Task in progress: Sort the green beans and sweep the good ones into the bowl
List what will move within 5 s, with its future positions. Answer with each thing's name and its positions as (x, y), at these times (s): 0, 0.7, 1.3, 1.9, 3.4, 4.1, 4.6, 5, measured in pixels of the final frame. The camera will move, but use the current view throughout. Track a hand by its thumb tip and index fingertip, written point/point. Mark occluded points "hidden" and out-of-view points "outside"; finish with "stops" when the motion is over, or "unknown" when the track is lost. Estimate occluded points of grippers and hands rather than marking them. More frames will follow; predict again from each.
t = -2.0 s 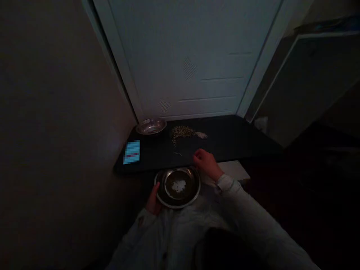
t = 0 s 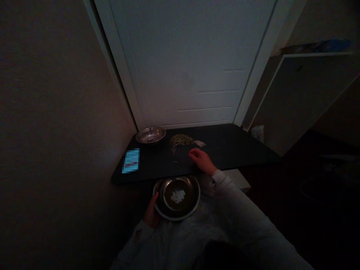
right hand: (189, 155)/(189, 155) (190, 161)/(188, 159) (193, 165)/(191, 164) (193, 163)/(191, 161) (190, 161)/(188, 160) (188, 160)/(187, 158) (184, 162)/(182, 161) (192, 161)/(190, 160)

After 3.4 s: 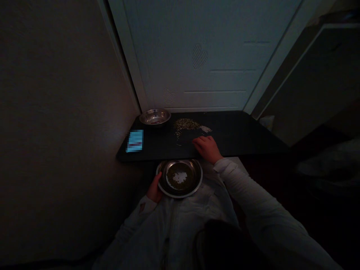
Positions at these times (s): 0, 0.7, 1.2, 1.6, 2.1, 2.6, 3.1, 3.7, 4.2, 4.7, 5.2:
translucent plastic scraper: (187, 140) (185, 139) (183, 141) (189, 141) (188, 141) (190, 143) (192, 145) (191, 145) (188, 150) (187, 150) (193, 142)

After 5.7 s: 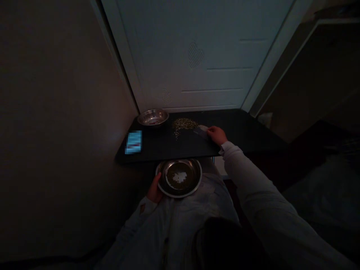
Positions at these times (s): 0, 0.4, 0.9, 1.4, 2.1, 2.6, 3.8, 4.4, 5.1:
translucent plastic scraper: (201, 132) (202, 131) (187, 135) (183, 142) (171, 143) (174, 151) (191, 126) (177, 129) (176, 134)
right hand: (207, 131)/(207, 132) (208, 129)/(206, 130) (194, 132)/(192, 133) (189, 139)/(189, 139) (177, 140)/(176, 141) (180, 148)/(179, 148) (198, 129)/(197, 129) (182, 130)/(180, 129) (183, 137)/(180, 138)

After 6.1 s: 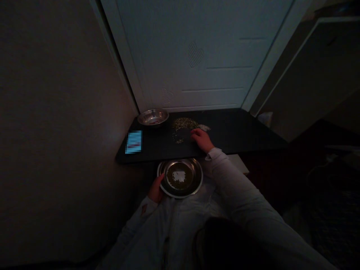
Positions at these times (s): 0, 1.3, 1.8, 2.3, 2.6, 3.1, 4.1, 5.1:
translucent plastic scraper: (184, 134) (191, 136) (190, 136) (189, 137) (189, 137) (186, 140) (175, 139) (179, 145)
right hand: (194, 136)/(191, 134) (199, 133)/(196, 136) (197, 134)/(195, 136) (197, 135)/(194, 137) (196, 135)/(194, 137) (193, 137)/(192, 140) (183, 140)/(179, 139) (189, 145)/(184, 144)

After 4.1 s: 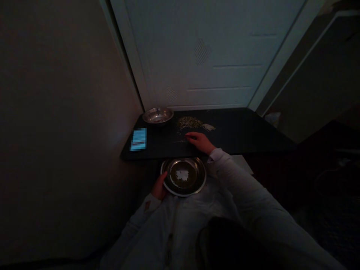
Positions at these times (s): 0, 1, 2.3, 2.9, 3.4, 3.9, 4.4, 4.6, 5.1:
translucent plastic scraper: (180, 138) (183, 144) (196, 146) (198, 146) (201, 150) (197, 150) (197, 146) (196, 149) (195, 144)
right hand: (188, 139)/(184, 138) (194, 144)/(188, 143) (205, 149)/(202, 147) (205, 149)/(203, 147) (209, 153)/(206, 151) (206, 152)/(203, 151) (207, 149)/(204, 147) (205, 151)/(202, 150) (203, 146)/(200, 144)

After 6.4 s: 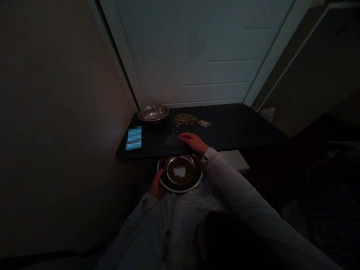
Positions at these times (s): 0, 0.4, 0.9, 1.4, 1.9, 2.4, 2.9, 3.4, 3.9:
translucent plastic scraper: (173, 140) (174, 146) (189, 126) (190, 129) (191, 131) (190, 132) (189, 133) stops
right hand: (181, 139)/(178, 139) (181, 143)/(177, 144) (197, 127)/(194, 126) (198, 128)/(195, 128) (199, 128)/(196, 130) (198, 129)/(195, 131) (197, 130)/(194, 132) (196, 131)/(193, 133) (194, 133)/(192, 135)

